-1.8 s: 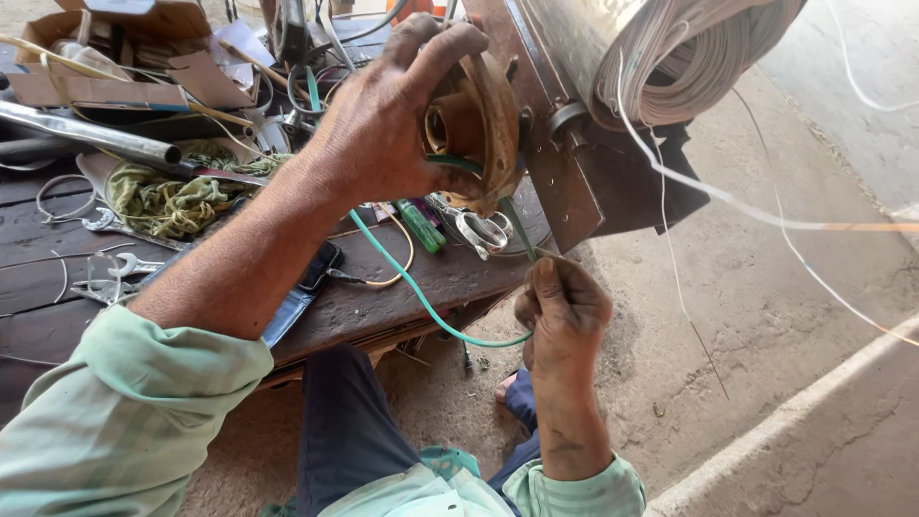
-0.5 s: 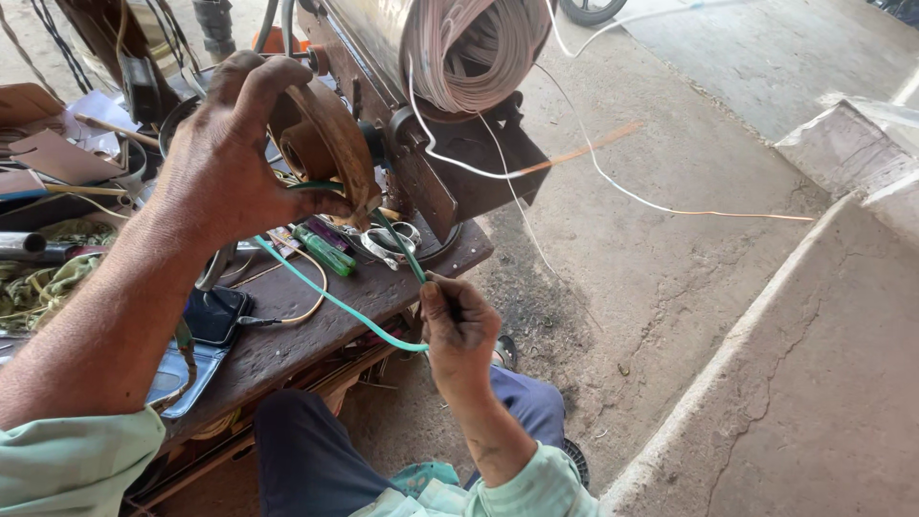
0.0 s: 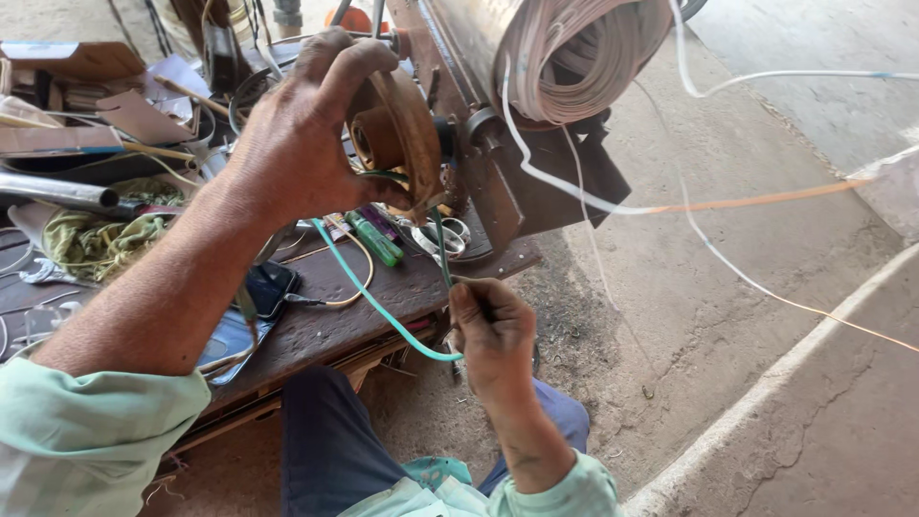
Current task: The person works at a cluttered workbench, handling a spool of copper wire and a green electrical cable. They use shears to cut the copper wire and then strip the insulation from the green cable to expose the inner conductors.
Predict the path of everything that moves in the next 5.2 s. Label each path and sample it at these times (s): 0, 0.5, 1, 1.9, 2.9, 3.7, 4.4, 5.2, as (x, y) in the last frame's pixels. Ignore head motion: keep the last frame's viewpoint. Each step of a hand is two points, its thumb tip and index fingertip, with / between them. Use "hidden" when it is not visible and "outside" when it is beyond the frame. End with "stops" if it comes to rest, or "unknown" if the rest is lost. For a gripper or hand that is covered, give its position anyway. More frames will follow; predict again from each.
green electrical cable: (442, 258) (406, 299) (279, 275) (262, 258) (312, 301) (313, 303) (301, 304) (314, 288)
rusty round motor end cover: (399, 132) (402, 132) (402, 132) (405, 179) stops
left hand: (392, 197)/(390, 57) (398, 200)/(389, 55) (399, 180)/(397, 42) (310, 408)/(268, 372) (410, 470)/(398, 440) (405, 439)/(415, 442) (412, 449)/(422, 450) (413, 460)/(416, 423)
right hand: (458, 290)/(452, 292) (474, 254)/(465, 257) (449, 196)/(449, 192) (427, 388)/(420, 382) (420, 477)/(425, 452) (406, 493)/(421, 464) (438, 448)/(413, 413) (449, 443)/(447, 428)

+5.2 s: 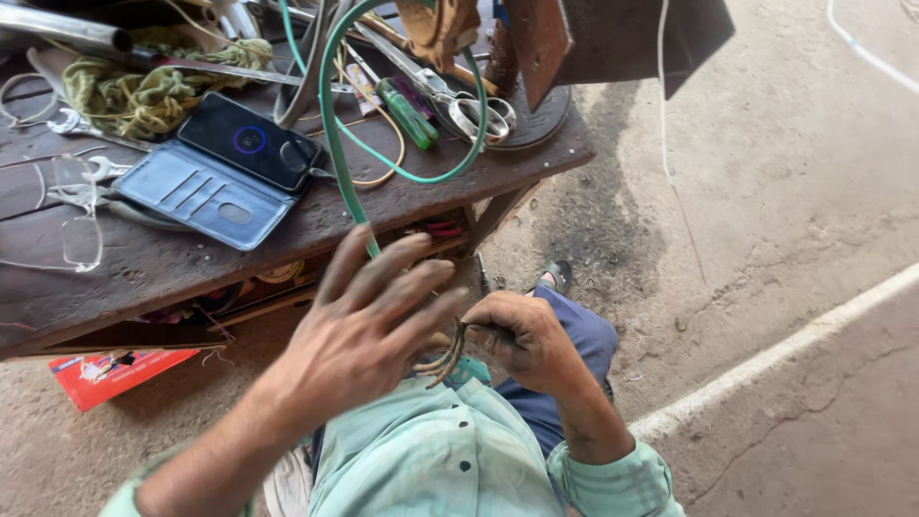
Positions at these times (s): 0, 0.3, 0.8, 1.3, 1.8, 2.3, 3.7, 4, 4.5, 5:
green electrical cable: (340, 165) (344, 148) (355, 122) (362, 120) (364, 131) (363, 149) (402, 152) (386, 169) (379, 153) (372, 145)
left hand: (432, 343)/(438, 308) (438, 290)/(445, 281) (510, 249)/(512, 233) (531, 279)/(533, 266) (513, 292)/(529, 271) (495, 333)/(497, 314) (480, 342)/(489, 360) (507, 326)/(507, 323) (493, 275)/(493, 272) (530, 317)/(536, 278)
right hand: (471, 337)/(470, 323) (498, 323)/(497, 305) (492, 333)/(492, 323) (544, 330)/(530, 285) (550, 300)/(542, 289) (549, 313)/(543, 295) (557, 269)/(607, 311) (537, 293)/(544, 295) (519, 310)/(534, 306) (552, 308)/(551, 284)

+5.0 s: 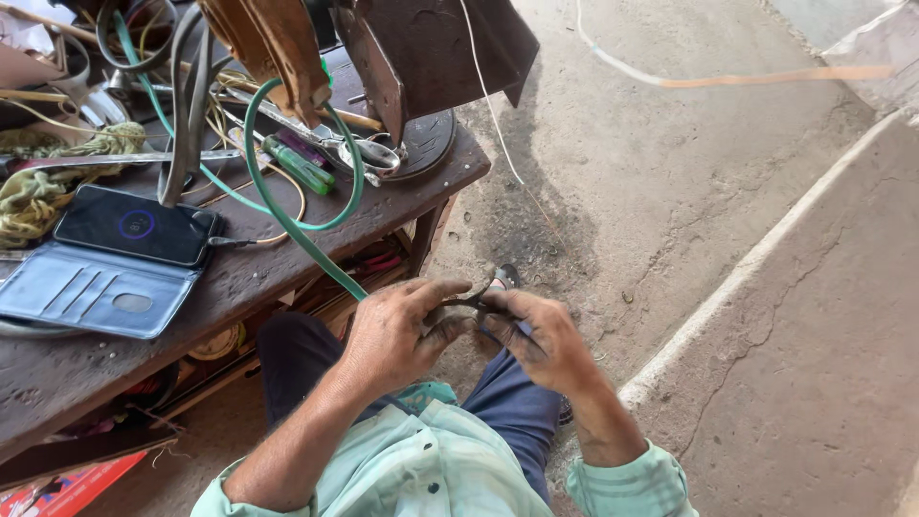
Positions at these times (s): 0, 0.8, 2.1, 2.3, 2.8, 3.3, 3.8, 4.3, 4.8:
green electrical cable: (270, 201) (260, 224) (264, 232) (271, 225) (266, 233) (250, 234) (271, 226) (255, 212) (268, 225)
left hand: (466, 329)/(463, 290) (435, 397)/(432, 385) (436, 386)/(433, 363) (430, 392)/(429, 374) (393, 336)/(397, 337) (402, 374)/(398, 357) (432, 409)/(438, 333) (436, 390)/(474, 339) (399, 393)/(396, 390)
right hand: (484, 315)/(479, 293) (476, 352)/(464, 351) (457, 397)/(444, 370) (474, 367)/(471, 347) (467, 386)/(441, 376) (486, 398)/(447, 366) (470, 394)/(453, 352) (463, 394)/(460, 363) (489, 371)/(470, 348)

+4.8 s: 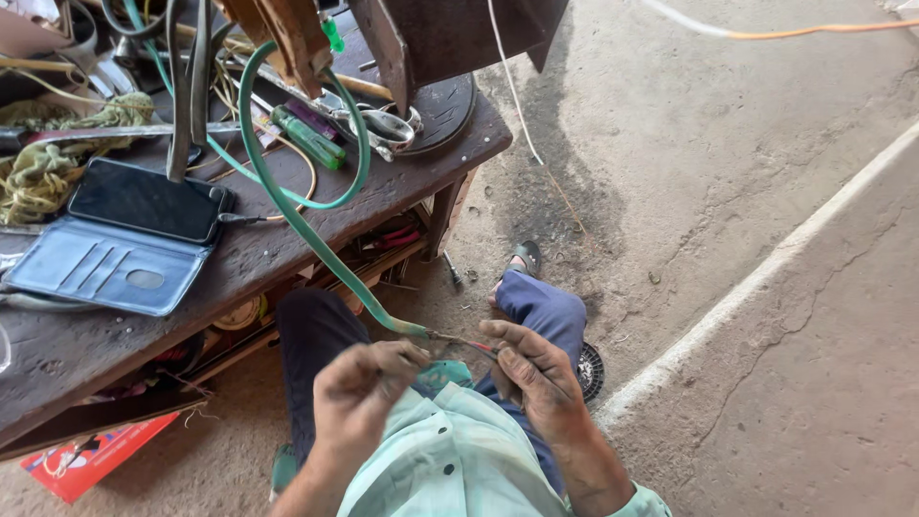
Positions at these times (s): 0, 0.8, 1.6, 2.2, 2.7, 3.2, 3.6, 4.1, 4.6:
green electrical cable: (280, 201) (270, 213) (286, 218) (293, 211) (283, 220) (288, 210) (287, 210) (279, 225) (314, 230)
left hand: (411, 375)/(408, 372) (399, 389)/(385, 376) (413, 375)/(407, 365) (443, 331)/(443, 310) (396, 442)/(393, 391) (441, 374)/(492, 355) (451, 376)/(498, 326) (391, 425)/(397, 413) (416, 355)/(405, 323)
right hand: (504, 355)/(486, 331) (481, 400)/(441, 355) (475, 387)/(445, 355) (481, 394)/(444, 344) (474, 410)/(430, 362) (480, 423)/(440, 366) (495, 384)/(470, 365) (481, 391)/(460, 366) (456, 407)/(428, 401)

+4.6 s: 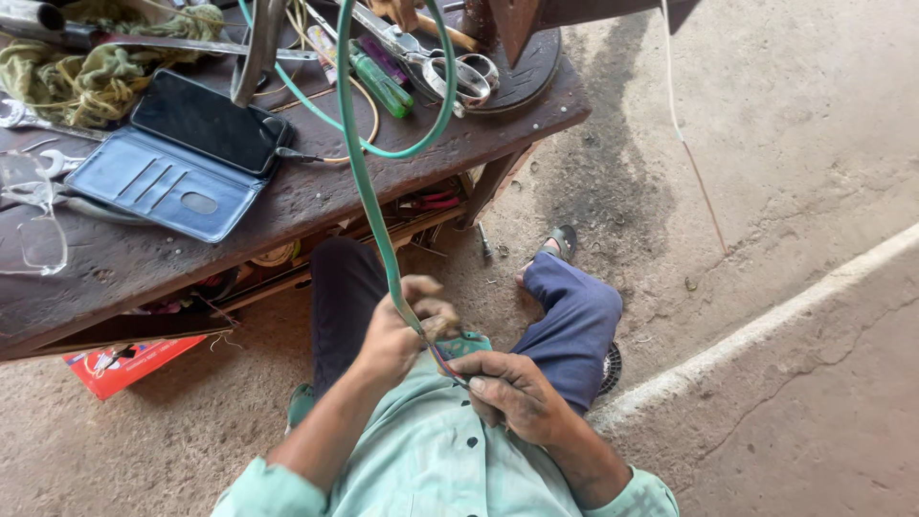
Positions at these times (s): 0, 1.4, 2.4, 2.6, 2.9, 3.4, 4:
green electrical cable: (363, 180) (338, 141) (361, 174) (341, 164) (347, 158) (353, 151) (431, 161)
left hand: (446, 323)/(438, 289) (450, 360)/(462, 348) (529, 329)/(539, 326) (453, 379)/(450, 360) (440, 331)/(466, 290) (511, 300)/(548, 248) (207, 337)/(213, 295)
right hand: (478, 381)/(450, 370) (514, 366)/(503, 314) (515, 383)/(496, 303) (516, 383)/(494, 304) (492, 384)/(477, 317) (493, 352)/(486, 342) (581, 284)/(566, 286)

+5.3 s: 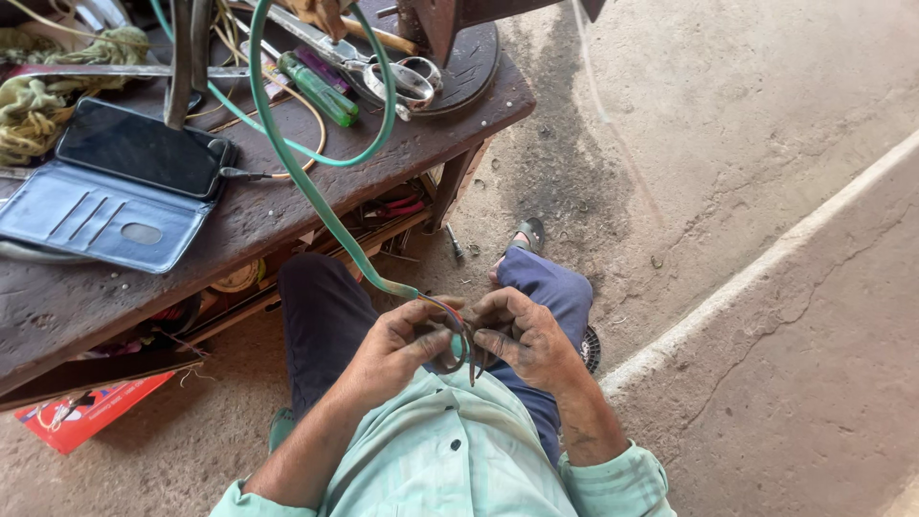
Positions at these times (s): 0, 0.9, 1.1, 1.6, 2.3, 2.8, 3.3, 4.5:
green electrical cable: (299, 175) (301, 185) (292, 185) (242, 187) (266, 187) (303, 162) (391, 139) (323, 169)
left hand: (446, 341)/(461, 315) (425, 358)/(430, 340) (409, 360)/(412, 349) (420, 378)/(415, 365) (429, 419)/(435, 391) (514, 397)/(509, 381) (498, 394)/(490, 385) (400, 373)/(427, 390)
right hand: (475, 343)/(476, 317) (449, 370)/(437, 338) (494, 283)/(472, 279) (432, 372)/(426, 356) (556, 282)/(518, 268) (648, 137)/(571, 183) (636, 27)/(577, 60) (446, 379)/(444, 372)

